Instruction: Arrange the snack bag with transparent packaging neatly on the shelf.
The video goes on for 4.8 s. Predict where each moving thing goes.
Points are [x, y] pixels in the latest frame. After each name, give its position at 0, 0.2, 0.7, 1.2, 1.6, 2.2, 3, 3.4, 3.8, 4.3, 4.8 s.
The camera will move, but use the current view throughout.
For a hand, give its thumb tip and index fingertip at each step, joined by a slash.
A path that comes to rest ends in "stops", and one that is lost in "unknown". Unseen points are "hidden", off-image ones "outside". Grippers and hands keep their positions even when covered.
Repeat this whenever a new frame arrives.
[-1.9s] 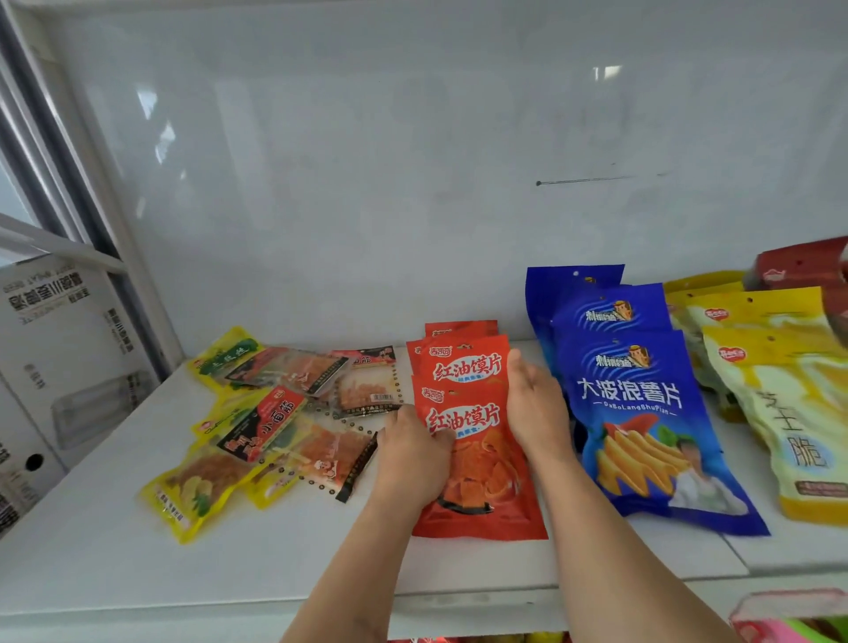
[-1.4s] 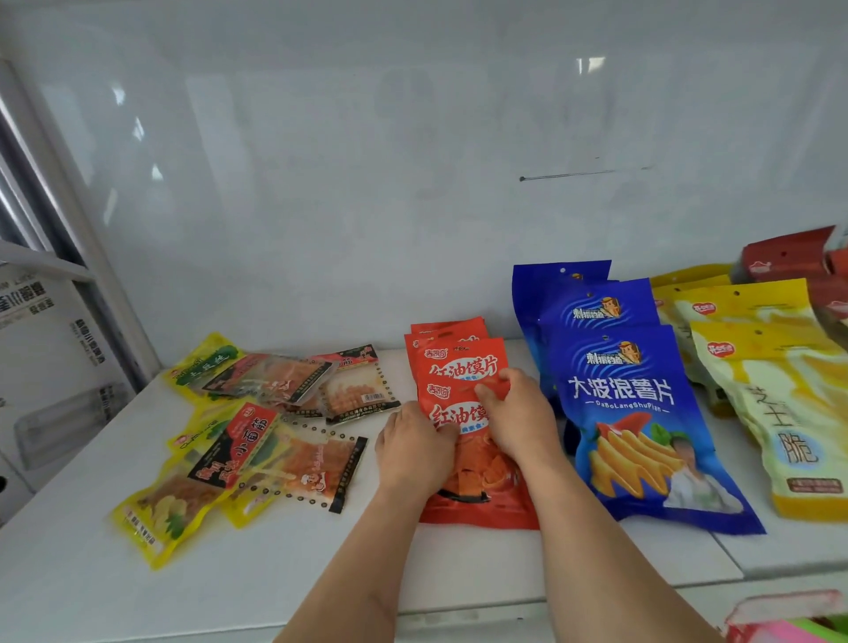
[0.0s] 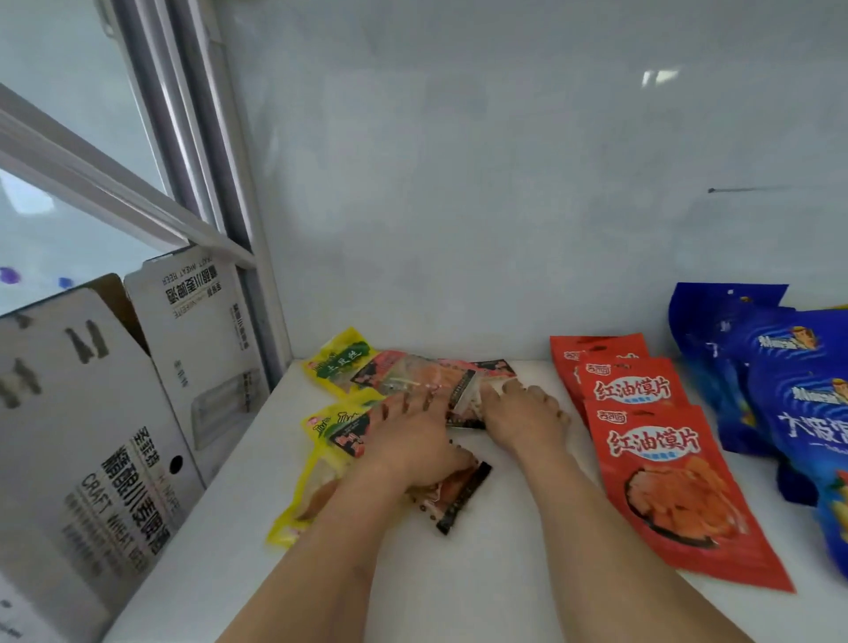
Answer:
transparent snack bag with red and black top: [485, 391] [466, 397] [468, 409] [463, 408] [466, 411] [489, 371] [495, 373] [498, 339] stops
transparent snack bag with red and black top: [417, 378] [413, 377] [403, 377] [403, 389] [403, 383] [409, 356] [434, 368] [482, 381] [497, 384] [494, 384] [472, 392]
transparent snack bag with red and black top: [431, 477] [401, 467] stops
left hand: [473, 451]/[444, 380] [450, 436]/[430, 380] [427, 388]/[416, 376] [424, 387]/[354, 377] [417, 384]/[365, 339] [407, 363]/[378, 319] [429, 372]/[396, 330] [475, 392]/[458, 361] [488, 389]/[459, 369] [475, 381]/[448, 383] [439, 401]/[411, 385]
right hand: [489, 386]/[508, 386] [484, 385]/[498, 391] [473, 365]/[489, 372] [468, 387]/[500, 393] [487, 393]/[488, 406] [507, 351]/[510, 356] [507, 364]/[517, 347] [537, 334]/[521, 357] [511, 349]/[527, 350] [510, 352]/[526, 345] [446, 334]/[456, 322]

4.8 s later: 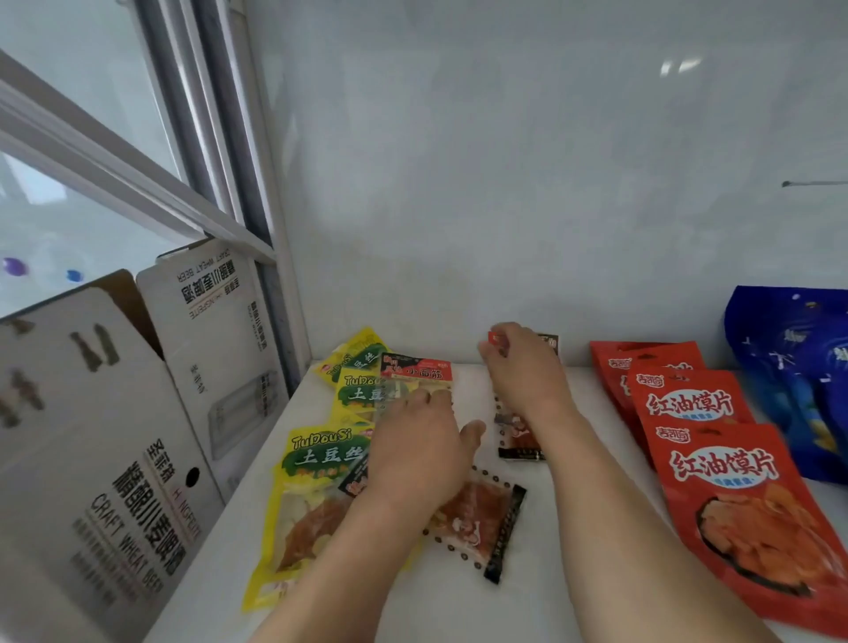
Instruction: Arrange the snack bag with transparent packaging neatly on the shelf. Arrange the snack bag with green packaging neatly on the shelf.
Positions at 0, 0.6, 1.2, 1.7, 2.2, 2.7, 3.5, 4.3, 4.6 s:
transparent snack bag with red and black top: [519, 408] [531, 374] stops
transparent snack bag with red and black top: [416, 384] [410, 399] [436, 384] [481, 373] [551, 437] [546, 450] [538, 401] stops
transparent snack bag with red and black top: [448, 508] [392, 493] [404, 480] [449, 473] [482, 513] [513, 520] [552, 480] [530, 484] [561, 485]
yellow and green snack bag: [358, 396] [358, 396] [358, 396] [358, 396] [358, 396] [358, 396] [358, 396] [358, 396] [394, 388]
left hand: [479, 415]/[444, 395] [394, 446]/[366, 407] [404, 445]/[343, 405] [435, 439]/[357, 385] [456, 472]/[413, 417] [492, 481]/[448, 428] [540, 456]/[521, 417] [489, 442]/[448, 407] [411, 407]/[386, 387]
right hand: [482, 339]/[492, 325] [399, 410]/[444, 377] [428, 401]/[440, 389] [487, 387]/[467, 388] [564, 409]/[564, 424] [585, 412]/[588, 411] [578, 413]/[578, 406] [540, 415]/[541, 400] [460, 389]/[465, 376]

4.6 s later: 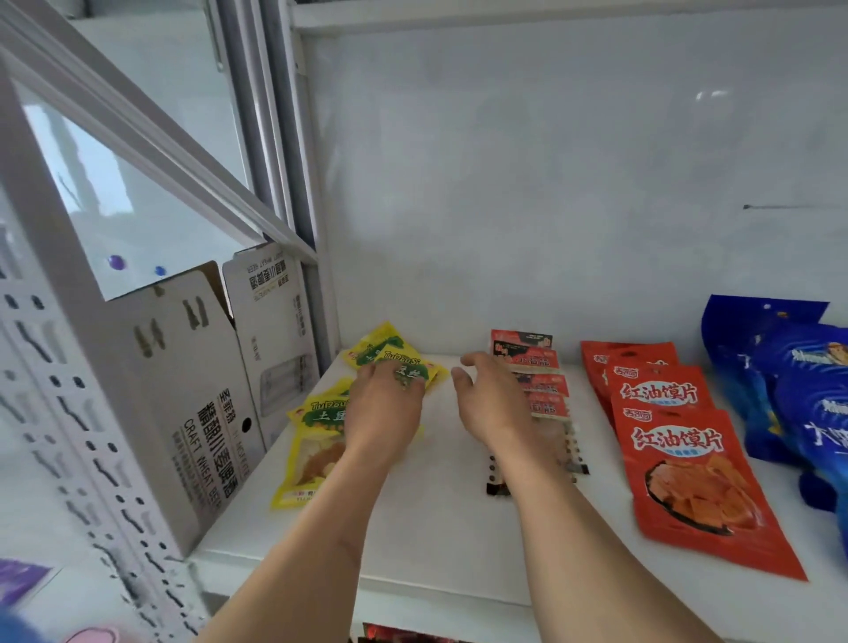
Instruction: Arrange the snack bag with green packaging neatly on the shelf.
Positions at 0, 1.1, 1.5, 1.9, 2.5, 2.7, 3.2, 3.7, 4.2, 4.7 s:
yellow and green snack bag: [374, 346] [377, 348] [393, 355] [405, 356] [429, 353] [431, 355] [432, 360] [432, 331] stops
yellow and green snack bag: [407, 371] [397, 393] [388, 394] [395, 394] [378, 376] [380, 382] [383, 378] [417, 380] [420, 376] [409, 355]
yellow and green snack bag: [383, 439] [383, 439] [383, 439] [383, 439] [383, 439] [383, 439] [383, 439] [383, 439] [383, 439] [385, 466]
yellow and green snack bag: [318, 448] [318, 448] [318, 448] [318, 448] [318, 448] [318, 448] [318, 448] [318, 448] [318, 448] [341, 471]
left hand: [417, 376]/[398, 362] [375, 389]/[361, 382] [366, 390]/[354, 389] [371, 380]/[360, 382] [355, 369]/[359, 361] [362, 380]/[366, 367] [368, 375]/[376, 361] [399, 370]/[399, 357] [399, 357]/[384, 344] [373, 385]/[351, 374]
right hand: [457, 365]/[463, 357] [409, 346]/[431, 361] [398, 352]/[407, 387] [408, 368]/[410, 377] [437, 339]/[426, 348] [432, 349]/[428, 353] [437, 351]/[439, 361] [433, 351]/[443, 355] [431, 353]/[447, 353] [406, 388]/[415, 386]

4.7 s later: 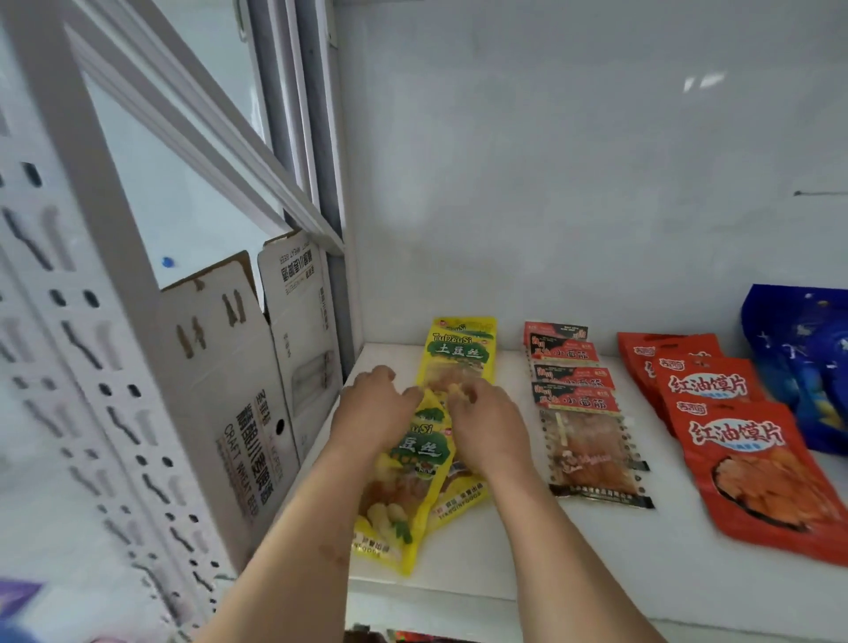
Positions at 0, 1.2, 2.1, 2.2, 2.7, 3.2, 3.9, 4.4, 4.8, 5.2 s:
yellow and green snack bag: [465, 326] [465, 326] [465, 326] [465, 326] [465, 326] [465, 326] [462, 325] [447, 334] stops
yellow and green snack bag: [457, 362] [457, 362] [457, 362] [457, 362] [457, 362] [457, 362] [449, 347] [429, 352] [432, 353] [443, 349]
yellow and green snack bag: [457, 475] [456, 422] [435, 380] [434, 378] [426, 383] [450, 377] [442, 374] stops
yellow and green snack bag: [404, 480] [373, 460] [430, 443] [436, 444] [443, 454] [443, 454] [453, 456] [451, 451] stops
left hand: [417, 384]/[388, 371] [354, 434]/[328, 395] [413, 430]/[414, 403] [420, 432]/[415, 403] [426, 397]/[398, 390] [433, 378]/[402, 366] [459, 392]/[425, 368] [469, 425]/[446, 394] [464, 425]/[444, 396] [467, 412]/[423, 384]
right hand: [454, 386]/[458, 384] [490, 390]/[484, 408] [487, 393]/[484, 397] [487, 393]/[487, 397] [484, 391]/[503, 384] [468, 373]/[496, 366] [454, 325]/[478, 318] [431, 329]/[447, 342] [431, 333]/[449, 343] [457, 344]/[480, 343]

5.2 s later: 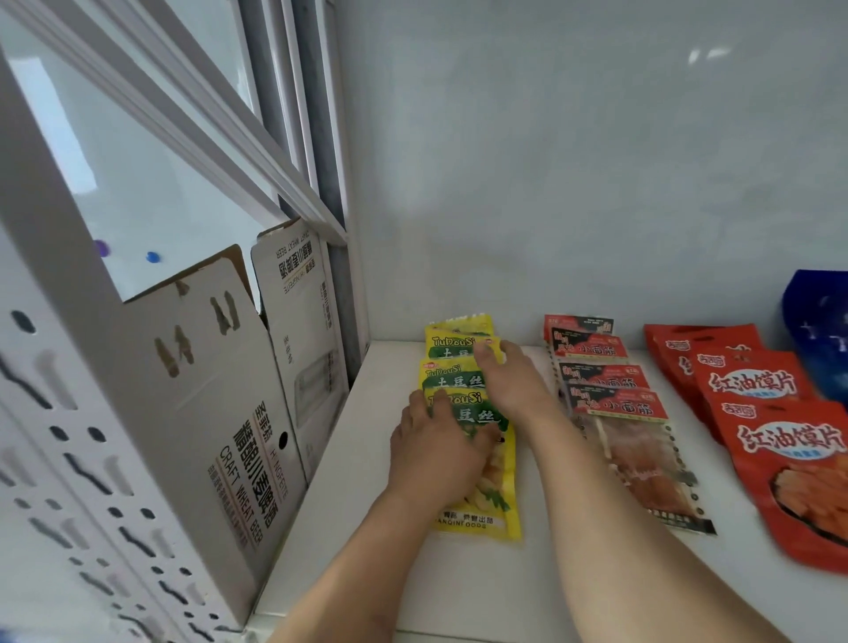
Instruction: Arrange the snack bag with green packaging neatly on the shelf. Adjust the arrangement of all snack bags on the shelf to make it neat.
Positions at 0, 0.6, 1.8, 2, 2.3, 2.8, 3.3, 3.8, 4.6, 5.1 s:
transparent snack bag with red and black top: [579, 325] [579, 325] [579, 325] [570, 324] [562, 327] [547, 331] [546, 337] stops
transparent snack bag with red and black top: [588, 347] [588, 347] [590, 345] [566, 344] [560, 348] [552, 354] [555, 354] [566, 350] [578, 352] [555, 359]
transparent snack bag with red and black top: [640, 455] [640, 455] [610, 457] [629, 460] [621, 460] [618, 467] [616, 462] [609, 461] [599, 468] [611, 468]
yellow and green snack bag: [457, 377] [444, 389] [454, 382] stops
yellow and green snack bag: [480, 460] [472, 470] [456, 465] stops
left hand: [490, 419]/[439, 387] [479, 450]/[456, 410] [586, 374]/[567, 362] [634, 413]/[593, 377] [631, 434]/[595, 393] [625, 439]/[592, 398] [626, 438]/[586, 397] [621, 398]/[566, 365] [567, 336]/[536, 333] [604, 415]/[577, 382]
right hand: [475, 342]/[498, 339] [468, 383]/[477, 360] [610, 341]/[604, 353] [589, 323]/[593, 319] [575, 324]/[578, 326] [567, 331]/[573, 338] [568, 333]/[576, 346] [598, 317]/[595, 328] [597, 325]/[580, 336] [585, 344]/[572, 353]

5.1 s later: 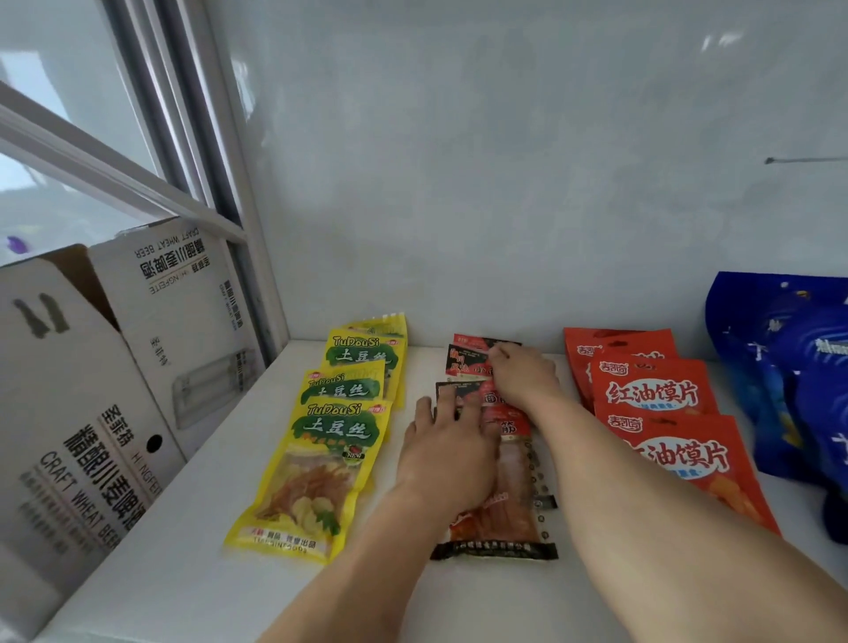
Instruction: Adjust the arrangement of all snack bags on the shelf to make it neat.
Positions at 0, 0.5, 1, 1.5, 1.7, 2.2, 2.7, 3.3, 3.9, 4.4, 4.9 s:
red snack bag: [700, 473] [700, 473] [700, 473] [691, 520] [684, 517] [678, 501] [728, 508] [700, 484] [695, 486] [690, 483] [661, 477]
red snack bag: [653, 396] [653, 396] [653, 396] [653, 396] [653, 396] [649, 394] [621, 384] [604, 378] [596, 375] [625, 382] [621, 378]
transparent snack bag with red and black top: [498, 480] [495, 472] [480, 482] stops
left hand: [489, 425]/[473, 388] [491, 418]/[475, 386] [617, 425]/[569, 379] [656, 449]/[597, 399] [653, 445]/[598, 397] [642, 428]/[594, 390] [723, 494]/[670, 433] [716, 494]/[656, 432] [711, 494]/[658, 439] [716, 489]/[658, 435] outside/[821, 404]
right hand: [496, 348]/[489, 357] [501, 340]/[508, 326] [658, 365]/[672, 341] [679, 418]/[694, 395] [676, 419]/[685, 396] [687, 418]/[688, 406] [667, 364]/[668, 348] [624, 363]/[621, 355] [627, 368]/[625, 356] [699, 387]/[696, 369] outside

